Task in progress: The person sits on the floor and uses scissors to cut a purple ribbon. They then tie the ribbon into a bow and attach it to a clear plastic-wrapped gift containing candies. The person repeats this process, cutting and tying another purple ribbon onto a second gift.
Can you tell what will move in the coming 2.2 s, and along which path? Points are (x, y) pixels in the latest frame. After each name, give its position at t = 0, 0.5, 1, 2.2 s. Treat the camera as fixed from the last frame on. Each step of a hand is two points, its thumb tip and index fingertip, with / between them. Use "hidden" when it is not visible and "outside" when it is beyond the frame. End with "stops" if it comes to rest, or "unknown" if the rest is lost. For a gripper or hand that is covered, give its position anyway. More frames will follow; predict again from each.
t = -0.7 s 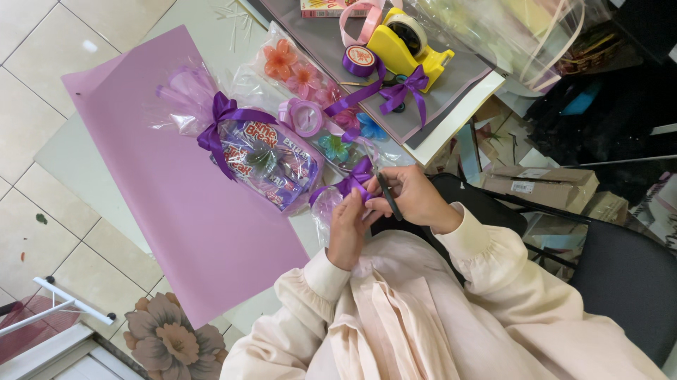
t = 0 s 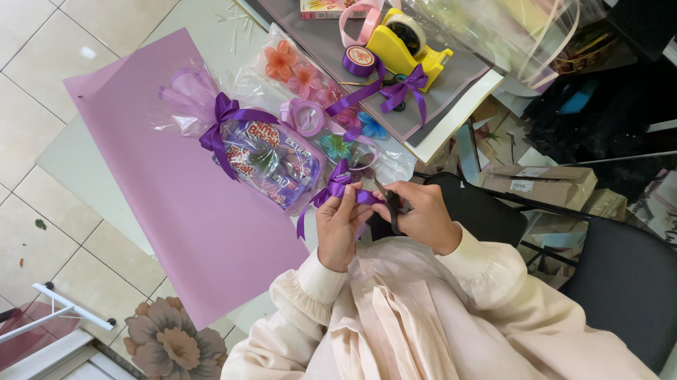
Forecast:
black-handled scissors: (390, 204) (389, 205) (396, 219) (384, 208)
small clear-wrapped gift with purple ribbon bow: (340, 187) (336, 198) (321, 198) (330, 186)
left hand: (350, 187)/(362, 183) (360, 205)/(350, 188) (337, 198)/(322, 182) (357, 192)/(339, 175)
right hand: (375, 203)/(380, 195) (369, 218)/(374, 208) (379, 238)/(385, 212) (378, 219)/(390, 210)

